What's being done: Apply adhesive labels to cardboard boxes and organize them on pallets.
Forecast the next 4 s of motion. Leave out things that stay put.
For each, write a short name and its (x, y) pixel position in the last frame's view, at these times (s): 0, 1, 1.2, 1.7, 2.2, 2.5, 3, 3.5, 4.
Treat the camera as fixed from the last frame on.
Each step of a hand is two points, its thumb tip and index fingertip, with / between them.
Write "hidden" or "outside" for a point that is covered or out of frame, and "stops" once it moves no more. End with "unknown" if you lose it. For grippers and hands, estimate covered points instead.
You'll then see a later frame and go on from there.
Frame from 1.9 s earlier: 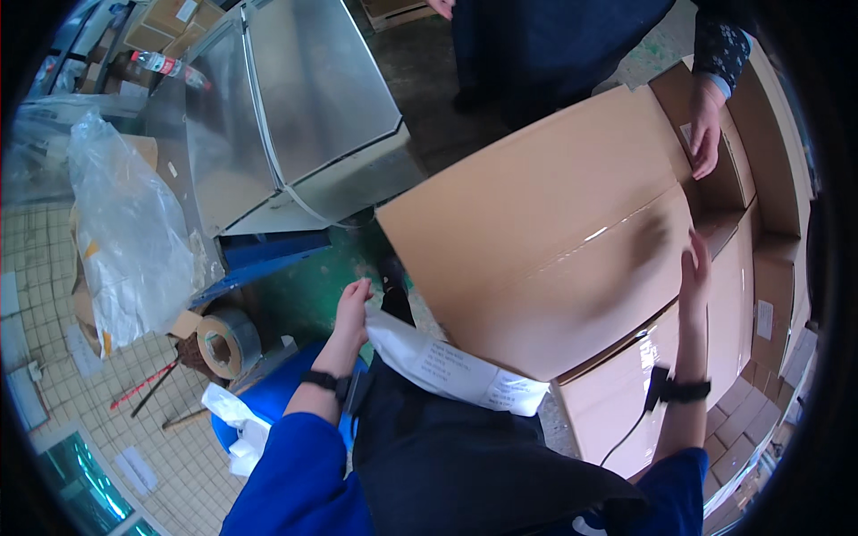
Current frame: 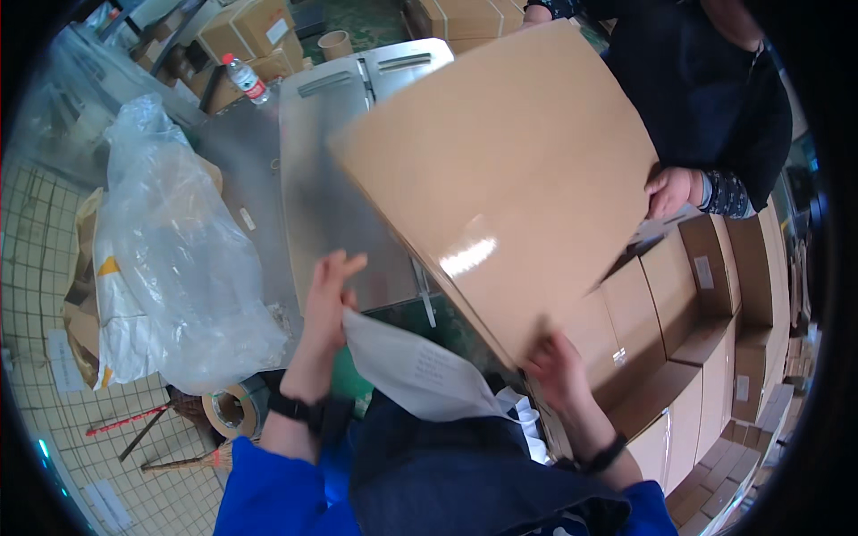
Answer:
large taped cardboard box: (503, 188) (395, 103) stops
long white label backing strip: (416, 371) (610, 418) (621, 455) (598, 436) (602, 438) (591, 434) (591, 440) (589, 438) (594, 412)
white printed adhesive label: hidden (625, 473) (637, 503) (672, 520) (676, 404) (651, 384) (643, 387) stops
left hand: (335, 261)/(349, 260) (638, 339)/(647, 320) (656, 387)/(663, 377) (624, 373)/(635, 357) (646, 409)/(633, 417) (628, 399)/(620, 404) (624, 406)/(618, 405) (623, 410)/(619, 410) (612, 400)/(610, 394)
right hand: (560, 329)/(536, 324) (615, 459)/(621, 444) (621, 488)/(625, 482) (660, 507)/(663, 508) (687, 397)/(686, 395) (656, 381)/(657, 378) (649, 385)/(651, 378) (650, 385)/(650, 380) (616, 412)/(623, 404)

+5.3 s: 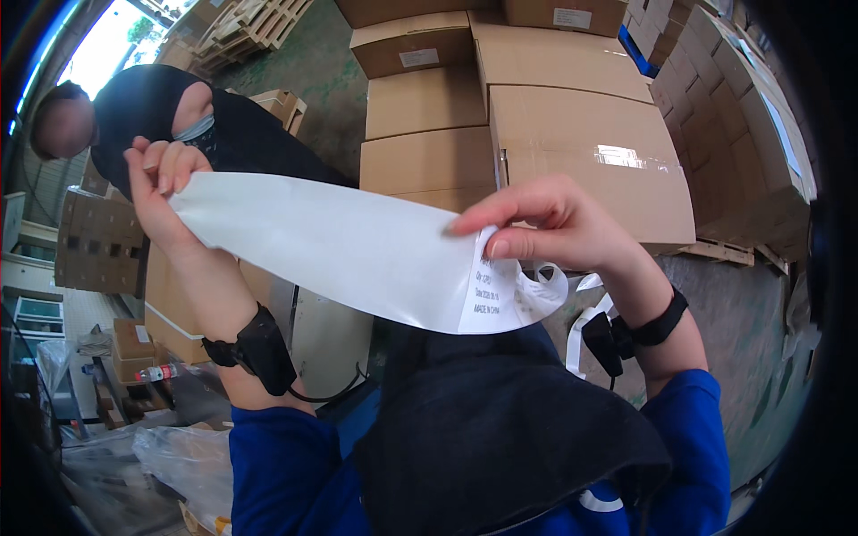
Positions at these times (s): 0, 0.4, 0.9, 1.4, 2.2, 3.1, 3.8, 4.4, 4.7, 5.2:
long white label backing strip: (349, 248) (406, 247) (416, 227) (435, 159) (463, 158) (472, 164) (459, 178) (271, 135) (263, 203) (458, 343)
white printed adhesive label: (491, 284) (588, 212) (439, 119) (437, 73) (470, 74) (479, 73) stops
left hand: (126, 152)/(137, 146) (196, 207)/(206, 198) (442, 131)/(452, 127) (441, 77)/(442, 81) (474, 77)/(475, 82) (482, 94)/(480, 79) (469, 124)/(470, 102) (122, 30)/(121, 24) unknown
right hand: (494, 251)/(462, 221) (632, 195)/(634, 189) (470, 98)/(453, 83) (539, 125)/(540, 104) (536, 133)/(544, 118) (533, 133)/(543, 119) (532, 132)/(536, 111) (481, 269)/(458, 249) (535, 229)/(531, 217) (628, 184)/(604, 132)

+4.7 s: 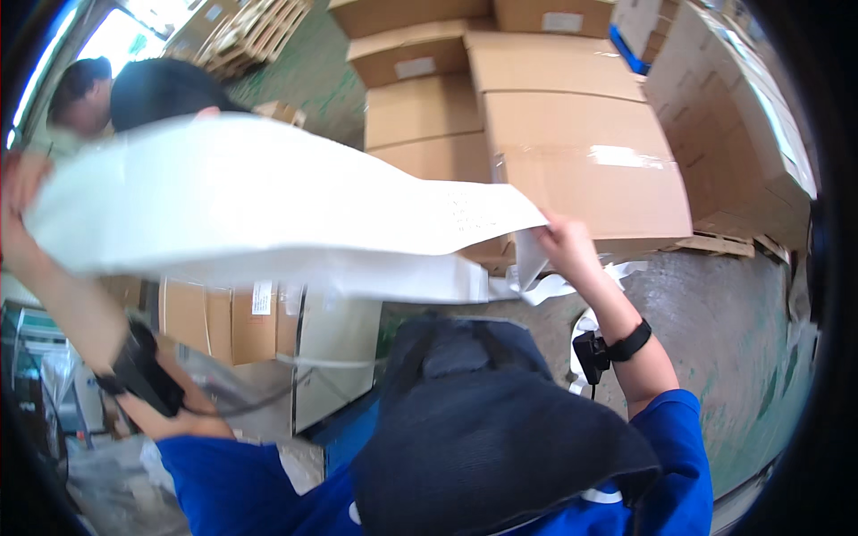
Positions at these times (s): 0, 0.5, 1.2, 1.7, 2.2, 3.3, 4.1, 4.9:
long white label backing strip: (282, 208) (460, 334) (481, 319) (413, 291) (388, 318) hidden (364, 66) (427, 101)
white printed adhesive label: hidden (538, 224) (496, 295) (658, 155) (537, 98) hidden outside outside
left hand: (23, 182)/(29, 150) (441, 280)/(479, 228) (491, 309)/(503, 299) (387, 267)/(404, 233) (450, 252)/(484, 134) unknown
right hand: (532, 231)/(528, 220) (608, 182)/(584, 136) (510, 310)/(512, 294) (667, 237)/(660, 210) (545, 152)/(546, 102) unknown

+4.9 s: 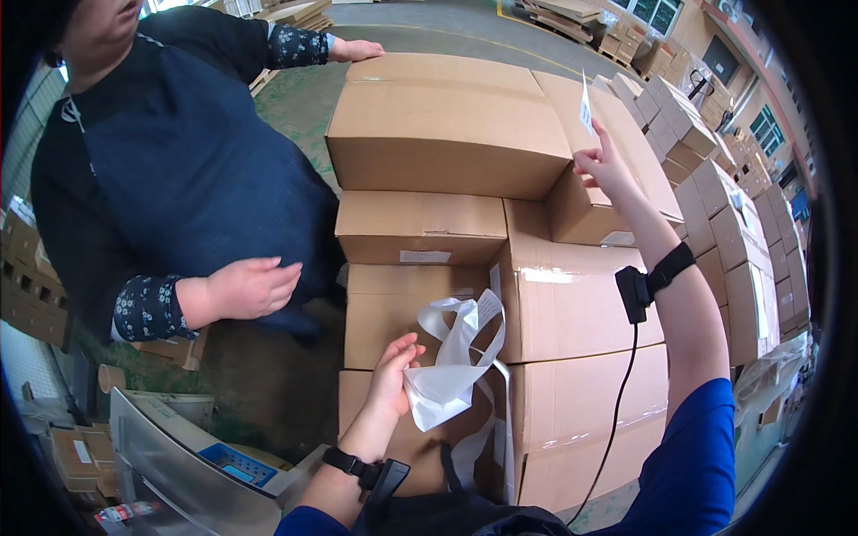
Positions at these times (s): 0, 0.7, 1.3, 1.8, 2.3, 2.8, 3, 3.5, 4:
large taped cardboard box: (449, 123) (449, 123) (436, 221) (406, 242) (406, 270) (365, 285) (312, 338) (152, 446) (152, 446)
long white label backing strip: (453, 362) (460, 362) (449, 362) (456, 425) (460, 444) (412, 473) (380, 503) outside outside
white printed adhesive label: (586, 107) (550, 94) (554, 111) (519, 117) (549, 164) (535, 217) (462, 291) (233, 525) hidden
left hand: (413, 347)/(413, 335) (430, 362)/(432, 350) (413, 358)/(419, 352) (414, 378)/(416, 370) (393, 385)/(427, 378) (321, 435)/(350, 421) (277, 487)/(307, 472) outside unknown
right hand: (578, 156)/(592, 124) (554, 143)/(564, 110) (560, 160)/(569, 127) (530, 171)/(538, 132) (558, 203)/(561, 173) (544, 265)/(547, 229) (470, 339)/(469, 298) outside/(250, 532) outside

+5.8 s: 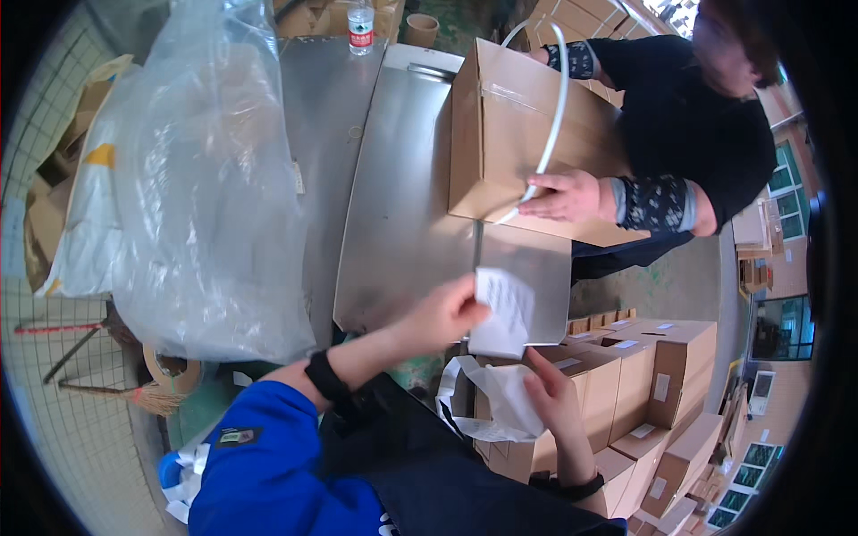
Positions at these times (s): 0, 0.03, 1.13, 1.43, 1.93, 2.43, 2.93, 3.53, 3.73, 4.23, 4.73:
long white label backing strip: (496, 399) (496, 396) (477, 413) (476, 417) (481, 430) (593, 441) (600, 519) outside outside (601, 534) (592, 490)
white printed adhesive label: (501, 312) (490, 285) (451, 141) (455, 144) hidden hidden hidden hidden hidden hidden hidden
left hand: (485, 306)/(490, 287) (473, 279)/(478, 262) (456, 131)/(449, 139) (457, 137)/(442, 140) (450, 116)/(464, 132) (528, 352)/(562, 320) (628, 510)/(636, 511) (570, 530)/(574, 518) (582, 528)/(577, 519) (731, 446)/(720, 455) unknown
right hand: (527, 378)/(531, 355) (528, 381)/(532, 360) (521, 433)/(523, 424) (522, 439)/(523, 428) (522, 461)/(525, 448) (606, 456)/(596, 452) (572, 531)/(572, 520) outside outside outside (556, 439)/(579, 433)

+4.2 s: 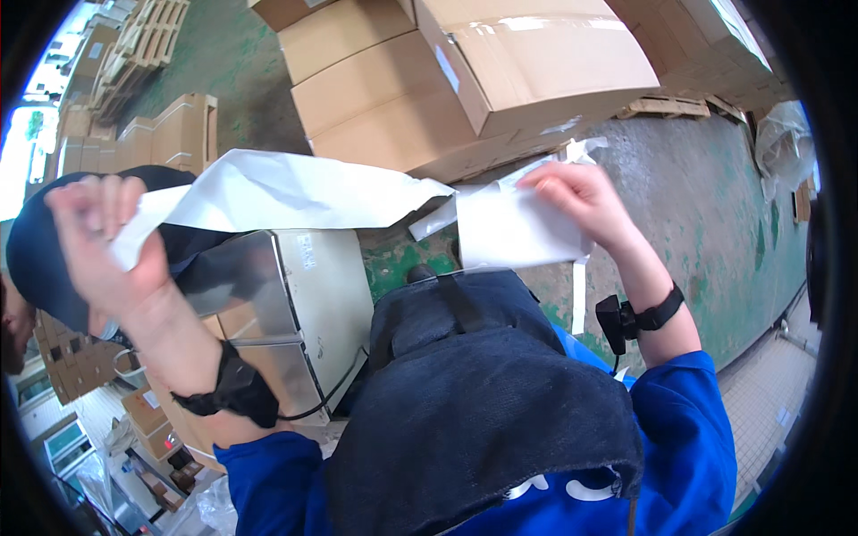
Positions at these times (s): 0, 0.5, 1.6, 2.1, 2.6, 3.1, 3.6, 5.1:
long white label backing strip: (389, 201) (257, 366) (275, 285) (492, 329) (513, 469) (485, 485) (504, 377) (510, 213)
right hand: (534, 187)/(522, 171) (373, 186)/(369, 140) (432, 136)/(431, 105) (453, 280)/(440, 293) (484, 388)/(470, 389) (442, 476)/(431, 469) (472, 383)/(455, 403) (532, 184)/(504, 180)

